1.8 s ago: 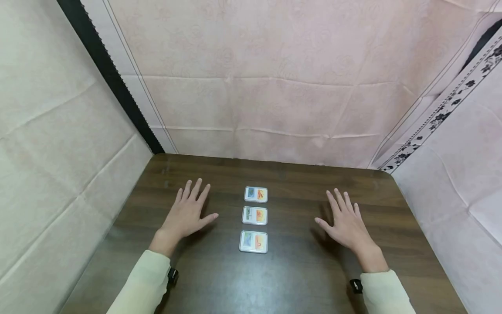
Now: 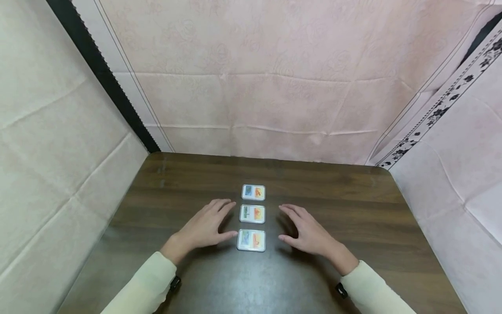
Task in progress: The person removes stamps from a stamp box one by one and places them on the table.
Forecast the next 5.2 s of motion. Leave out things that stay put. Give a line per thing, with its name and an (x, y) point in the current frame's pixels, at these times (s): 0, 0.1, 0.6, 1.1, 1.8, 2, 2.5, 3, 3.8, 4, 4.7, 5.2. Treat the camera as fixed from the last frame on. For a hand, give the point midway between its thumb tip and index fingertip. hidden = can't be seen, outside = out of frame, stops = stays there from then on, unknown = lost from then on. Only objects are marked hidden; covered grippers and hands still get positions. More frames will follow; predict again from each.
left hand: (234, 218) (235, 220) (242, 231) (244, 238) stops
right hand: (277, 221) (276, 223) (267, 232) (259, 239) stops

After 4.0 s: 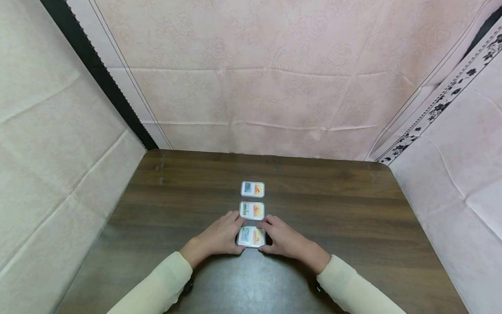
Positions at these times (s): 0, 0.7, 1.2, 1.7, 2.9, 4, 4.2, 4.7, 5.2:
clear plastic box lid: (251, 236) (251, 236) (252, 237) (252, 236) (252, 235) (262, 233) (268, 232) (283, 230) (298, 232)
right hand: (255, 237) (255, 237) (255, 238) (256, 237) (257, 237) (266, 235) (273, 234) (288, 233) (304, 234)

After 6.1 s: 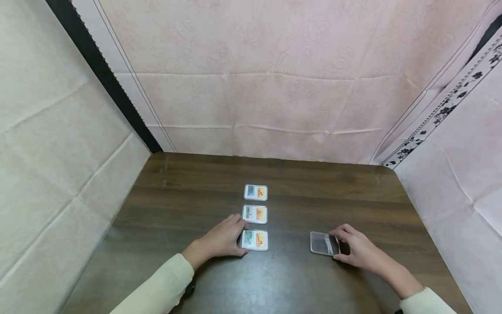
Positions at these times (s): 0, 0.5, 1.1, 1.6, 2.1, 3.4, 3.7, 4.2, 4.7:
right hand: (329, 246) (331, 247) (331, 247) (322, 241) (309, 237) (266, 236) (262, 236) (259, 238) (259, 239)

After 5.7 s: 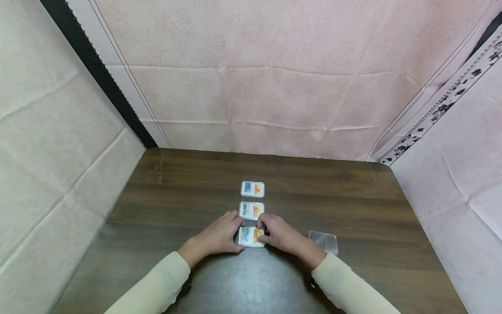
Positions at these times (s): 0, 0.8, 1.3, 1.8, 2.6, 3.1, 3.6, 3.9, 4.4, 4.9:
orange postage stamp: (258, 235) (260, 235) (268, 232) (283, 233) (297, 238) stops
right hand: (256, 234) (259, 230) (268, 227) (282, 227) (295, 233) (297, 235) (298, 236) (298, 235) (293, 233) (277, 230)

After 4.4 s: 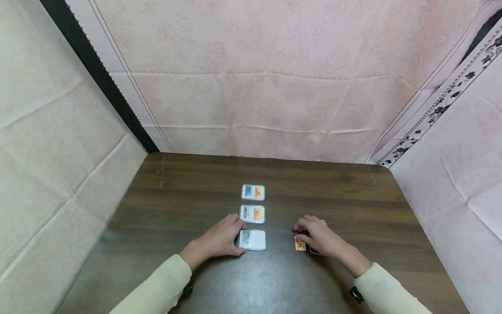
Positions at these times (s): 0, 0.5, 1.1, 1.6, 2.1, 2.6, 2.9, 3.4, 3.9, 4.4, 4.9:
right hand: (294, 235) (278, 232) (258, 234) (250, 236) (247, 238) (246, 238) (246, 237) (247, 237) (246, 233) stops

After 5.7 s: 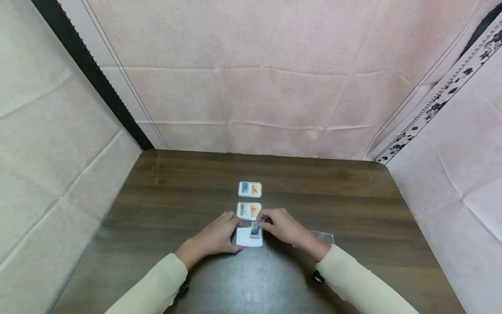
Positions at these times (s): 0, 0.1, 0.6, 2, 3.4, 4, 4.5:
blue-green postage stamp: (255, 230) (259, 229) (269, 231) (278, 238) stops
right hand: (256, 225) (259, 225) (270, 226) (278, 232) (282, 229) (293, 228) (308, 235)

